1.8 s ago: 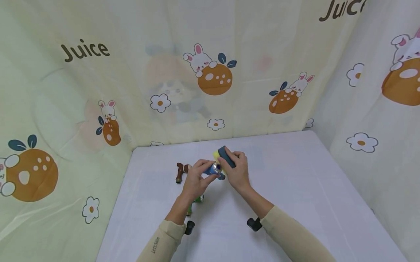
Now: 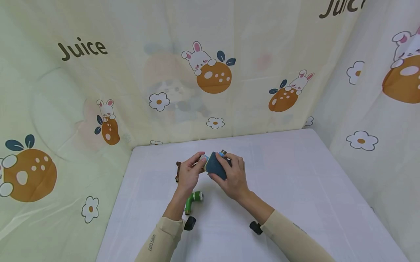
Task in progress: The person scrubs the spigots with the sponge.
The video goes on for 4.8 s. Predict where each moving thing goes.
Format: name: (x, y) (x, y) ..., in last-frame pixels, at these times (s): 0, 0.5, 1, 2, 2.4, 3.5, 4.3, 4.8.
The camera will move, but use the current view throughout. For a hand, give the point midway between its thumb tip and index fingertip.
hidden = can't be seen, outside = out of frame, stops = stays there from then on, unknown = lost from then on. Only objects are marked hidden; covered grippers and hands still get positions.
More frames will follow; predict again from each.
blue and yellow sponge: (216, 165) (217, 163) (220, 160) (225, 155) (227, 154) (214, 162) (217, 160) (215, 166)
blue spigot: (206, 159) (208, 164) (209, 170) (213, 166) (214, 165) (202, 159) (212, 173) (205, 161)
left hand: (213, 154) (213, 155) (214, 157) (221, 162) (221, 163) (212, 156) (212, 155) (207, 152)
right hand: (220, 164) (220, 162) (223, 159) (229, 153) (231, 151) (219, 161) (221, 159) (219, 164)

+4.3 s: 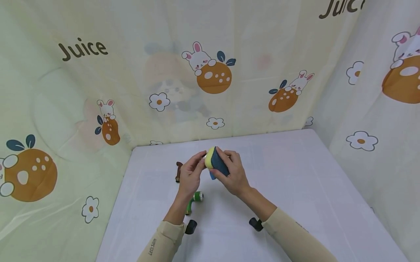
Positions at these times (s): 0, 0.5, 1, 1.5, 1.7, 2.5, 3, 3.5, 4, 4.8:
blue and yellow sponge: (217, 160) (215, 166) (213, 172) (214, 171) (215, 167) (218, 163) (224, 158) (224, 159) (220, 159) (227, 155)
blue spigot: (212, 173) (205, 161) (202, 160) (200, 159) (201, 155) (206, 160) (204, 157) (207, 160) (208, 159) (213, 163)
left hand: (212, 155) (207, 153) (204, 152) (203, 150) (205, 151) (216, 157) (209, 153) (217, 158) (219, 160) (222, 163)
right hand: (221, 159) (219, 164) (217, 171) (218, 169) (218, 165) (223, 159) (229, 155) (228, 155) (226, 158) (232, 149)

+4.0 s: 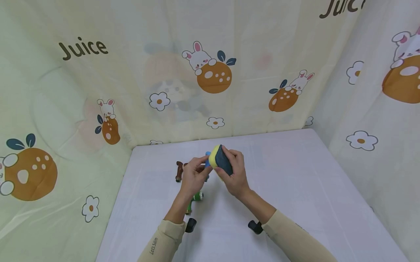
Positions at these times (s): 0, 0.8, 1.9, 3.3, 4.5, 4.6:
blue and yellow sponge: (220, 159) (227, 154) (219, 167) (223, 163) (236, 162) (236, 162)
blue spigot: (208, 159) (213, 162) (201, 161) (205, 160) (210, 181) (210, 184)
left hand: (219, 160) (222, 162) (211, 156) (215, 158) (219, 177) (219, 180)
right hand: (226, 158) (232, 149) (223, 164) (226, 159) (239, 157) (240, 157)

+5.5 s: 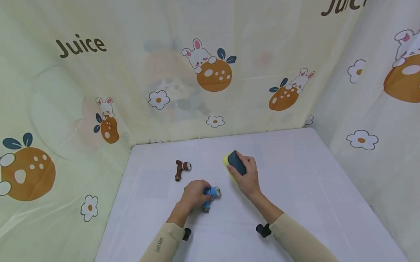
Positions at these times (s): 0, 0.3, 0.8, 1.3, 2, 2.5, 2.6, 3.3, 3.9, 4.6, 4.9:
blue and yellow sponge: (235, 163) (234, 163) (233, 164) (233, 165) (231, 165) (232, 165) (232, 166) (230, 164) (219, 165) (216, 169) (216, 167)
brown spigot: (181, 168) (181, 168) (181, 168) (183, 165) (186, 168) (185, 170) (185, 170) (192, 161) (208, 161) (211, 157) (213, 156)
left hand: (219, 191) (219, 191) (218, 182) (198, 163) (193, 167) (196, 167) (196, 168) (205, 156) (213, 155) stops
right hand: (239, 158) (238, 159) (237, 160) (237, 161) (235, 161) (236, 161) (236, 162) (233, 161) (225, 165) (218, 171) (219, 169)

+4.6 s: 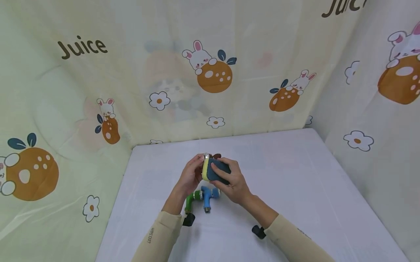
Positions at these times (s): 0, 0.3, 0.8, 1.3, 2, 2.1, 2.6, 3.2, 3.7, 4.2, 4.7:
blue and yellow sponge: (216, 170) (216, 168) (220, 162) (220, 161) (220, 160) (220, 160) (225, 157) (228, 154) (232, 154) (225, 163) (223, 160)
brown spigot: (211, 158) (212, 157) (214, 166) (215, 169) (213, 170) (212, 170) (213, 168) (216, 171) (219, 168) (210, 155) (212, 155)
left hand: (213, 156) (214, 155) (216, 156) (215, 157) (216, 157) (216, 158) (218, 160) (223, 166) (222, 162) (216, 155) (219, 154)
right hand: (218, 172) (219, 170) (223, 162) (223, 160) (223, 160) (223, 160) (226, 156) (230, 152) (236, 148) (229, 161) (227, 158)

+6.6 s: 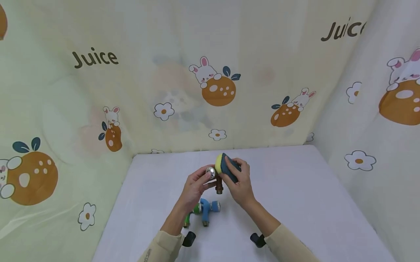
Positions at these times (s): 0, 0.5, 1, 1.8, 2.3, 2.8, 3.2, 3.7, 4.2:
blue and yellow sponge: (227, 167) (228, 165) (228, 163) (228, 163) (229, 168) (220, 177) (219, 174) (219, 174) (222, 177)
brown spigot: (217, 179) (216, 178) (216, 177) (216, 178) (210, 170) (207, 165) (208, 165) (208, 168) (209, 170)
left hand: (220, 168) (221, 167) (221, 166) (221, 168) (212, 162) stops
right hand: (229, 165) (230, 161) (230, 159) (231, 158) (232, 162) (223, 173) (222, 170) stops

